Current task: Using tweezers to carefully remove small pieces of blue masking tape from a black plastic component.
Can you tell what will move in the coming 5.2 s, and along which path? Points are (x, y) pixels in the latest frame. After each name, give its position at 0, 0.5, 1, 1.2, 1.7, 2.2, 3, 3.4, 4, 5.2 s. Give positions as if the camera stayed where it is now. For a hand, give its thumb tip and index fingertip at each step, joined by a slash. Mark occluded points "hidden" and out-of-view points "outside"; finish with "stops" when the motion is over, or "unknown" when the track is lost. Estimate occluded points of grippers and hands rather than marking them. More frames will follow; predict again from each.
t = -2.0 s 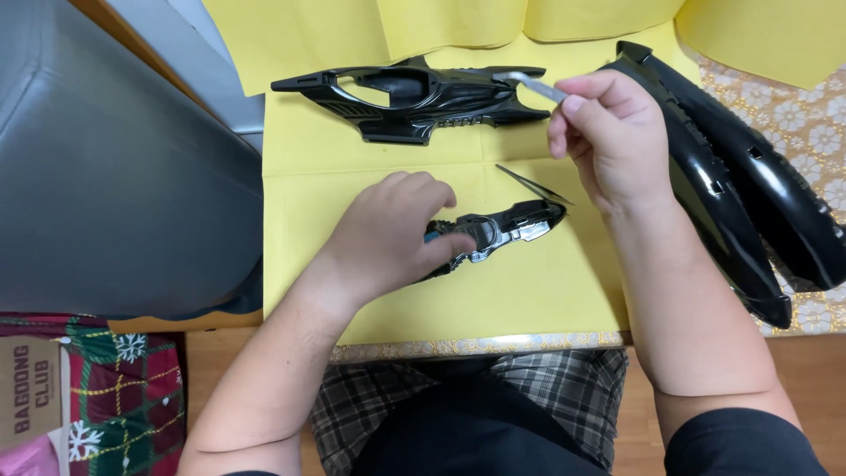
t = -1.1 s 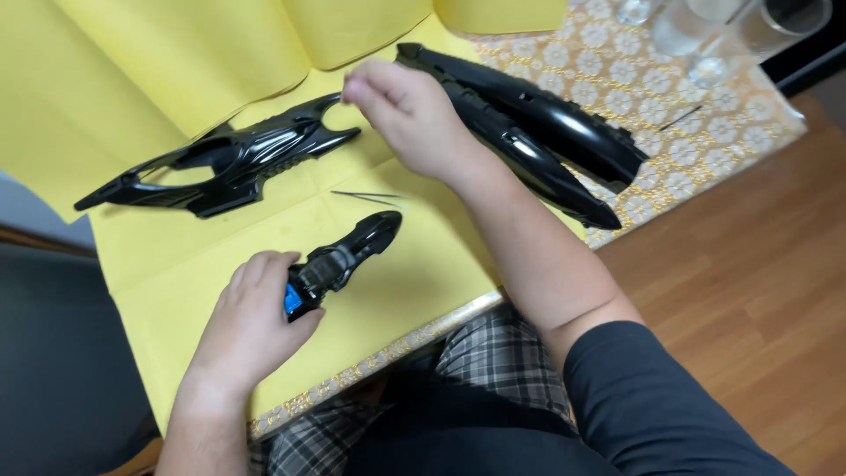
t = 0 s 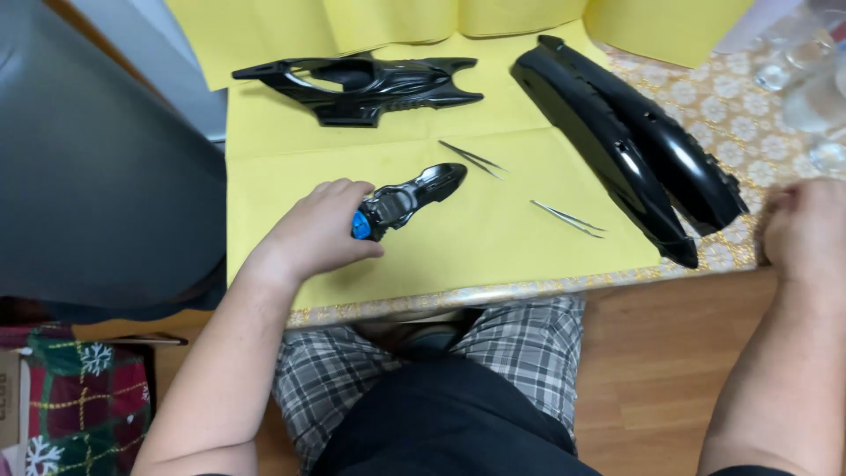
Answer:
black pronged plastic component with blue tape: (395, 204) (382, 163) (378, 58) (376, 75) (360, 86) (360, 85) (369, 91) (378, 95) stops
thin black pick tool: (691, 177) (604, 177) (462, 80) (439, 101) (397, 132) (396, 124) (398, 126) (399, 126) (401, 128) (410, 122)
left hand: (381, 256)/(375, 201) (391, 220)/(386, 174) (380, 103)/(395, 86) (384, 108)/(398, 91) (350, 102)/(398, 103) (352, 104)/(397, 106) (359, 106)/(406, 111) (369, 112)/(400, 106) stops
right hand: (777, 207)/(784, 212) (577, 195)/(577, 150) (461, 86)/(445, 83) (434, 112)/(439, 106) (412, 134)/(416, 132) (410, 127)/(412, 135) (408, 130)/(411, 137) (406, 134)/(406, 136) (408, 135)/(410, 137) (411, 133)/(413, 133)

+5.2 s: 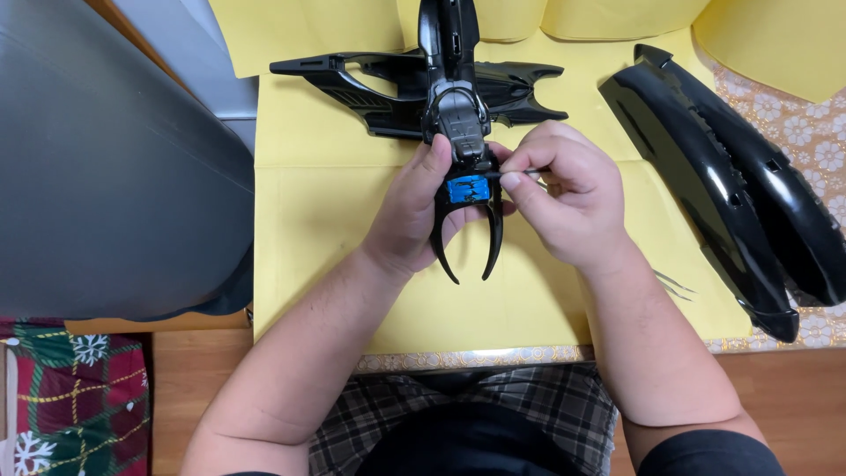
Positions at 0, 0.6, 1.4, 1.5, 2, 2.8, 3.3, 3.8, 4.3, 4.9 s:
left hand: (448, 136)/(480, 127) (442, 130)/(501, 146) (446, 136)/(488, 142) (446, 135)/(489, 143) (449, 136)/(487, 136) (443, 131)/(495, 145) (451, 135)/(495, 142) (448, 133)/(497, 143) (447, 134)/(499, 144) (457, 144)/(496, 134)

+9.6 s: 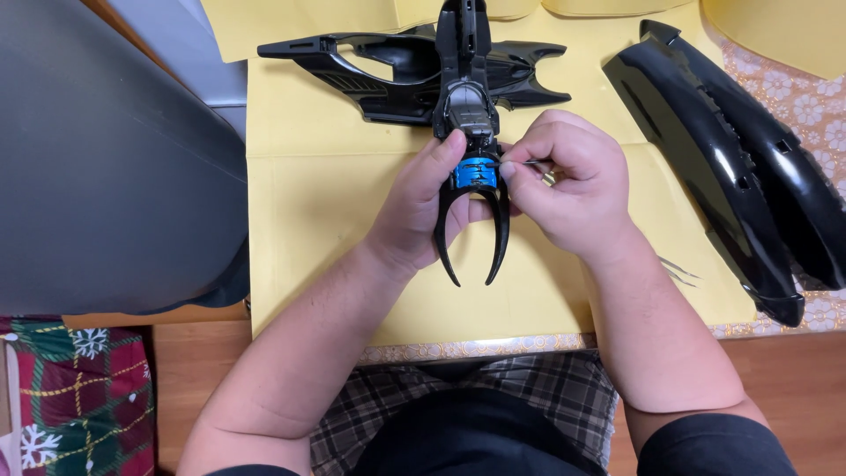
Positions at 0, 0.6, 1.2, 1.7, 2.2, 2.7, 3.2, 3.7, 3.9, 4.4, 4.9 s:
black pronged plastic component with blue tape: (467, 108) (471, 109) (468, 109) (468, 106) (461, 103) (466, 109) (459, 106) (454, 105) (452, 104) (419, 139) (422, 157)
left hand: (469, 133)/(496, 124) (471, 133)/(496, 125) (471, 132)/(495, 128) (469, 133)/(491, 128) (460, 132)/(483, 123) (467, 137)/(487, 124) (463, 133)/(480, 120) (453, 133)/(470, 118) (453, 130)/(464, 107) (484, 161)/(434, 102) (478, 162)/(418, 131)
right hand: (510, 163)/(512, 163) (508, 160)/(510, 165) (503, 163)/(507, 164) (512, 156)/(513, 157) (508, 156)/(509, 155) (507, 159)/(510, 159) (504, 158)/(504, 160) (511, 158)/(512, 157) (514, 158)/(514, 157) (526, 154)/(521, 152) (507, 161)/(507, 159)

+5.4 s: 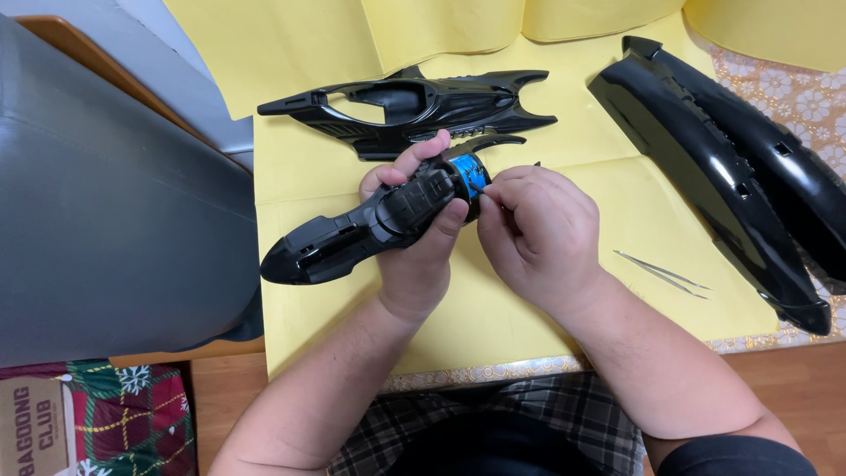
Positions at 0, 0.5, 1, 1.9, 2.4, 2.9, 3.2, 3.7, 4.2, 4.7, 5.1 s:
black pronged plastic component with blue tape: (408, 206) (418, 212) (412, 212) (424, 218) (421, 214) (423, 214) (422, 212) (432, 214) (404, 175) (400, 154) (404, 154)
thin black pick tool: (480, 192) (485, 186) (485, 192) (488, 188) (487, 193) (489, 190) (488, 193) (501, 186) (516, 179) (506, 199) (490, 208)
left hand: (464, 203)/(401, 183) (472, 209)/(405, 187) (469, 207)/(401, 187) (482, 215)/(412, 194) (477, 213)/(409, 190) (480, 213)/(411, 188) (479, 207)/(410, 188) (490, 210)/(420, 188) (442, 197)/(424, 140) (420, 180)/(427, 122) (411, 173)/(436, 124)
right hand: (488, 190)/(487, 192) (496, 186)/(489, 193) (491, 193)/(489, 200) (499, 191)/(493, 193) (498, 192)/(493, 197) (499, 190)/(496, 198) (497, 191)/(492, 201) (501, 179)/(497, 188) (508, 175)/(501, 179) (490, 198)/(487, 197) (472, 207)/(471, 210)

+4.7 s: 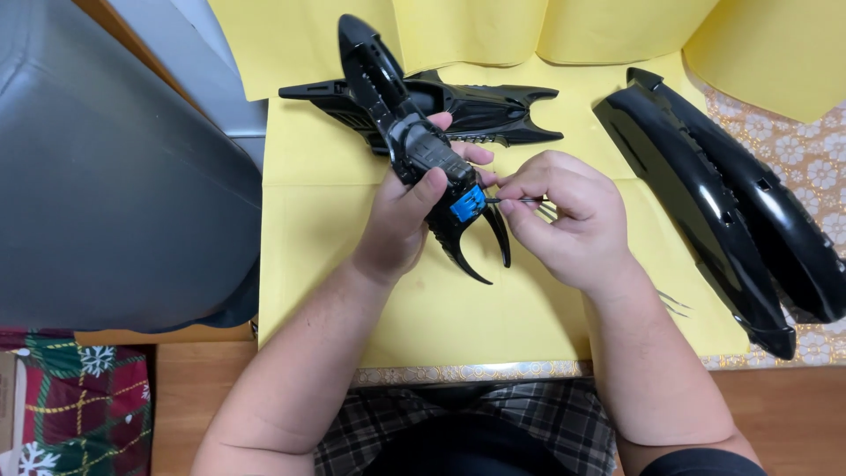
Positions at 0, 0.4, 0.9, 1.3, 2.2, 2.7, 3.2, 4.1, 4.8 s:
black pronged plastic component with blue tape: (420, 147) (425, 147) (429, 150) (431, 150) stops
thin black pick tool: (518, 200) (502, 206) (498, 205) (503, 204) (504, 204) (506, 201) (496, 212) stops
left hand: (439, 172)/(448, 120) (432, 165)/(457, 122) (433, 169)/(456, 127) (438, 169)/(461, 129) (436, 169)/(462, 132) (433, 167)/(461, 131) (435, 167)/(466, 133) stops
right hand: (503, 197)/(501, 196) (485, 204)/(484, 206) (482, 207)/(481, 208) (485, 207)/(484, 207) (487, 204)/(489, 208) (483, 206)/(487, 210) (479, 208)/(482, 214) stops

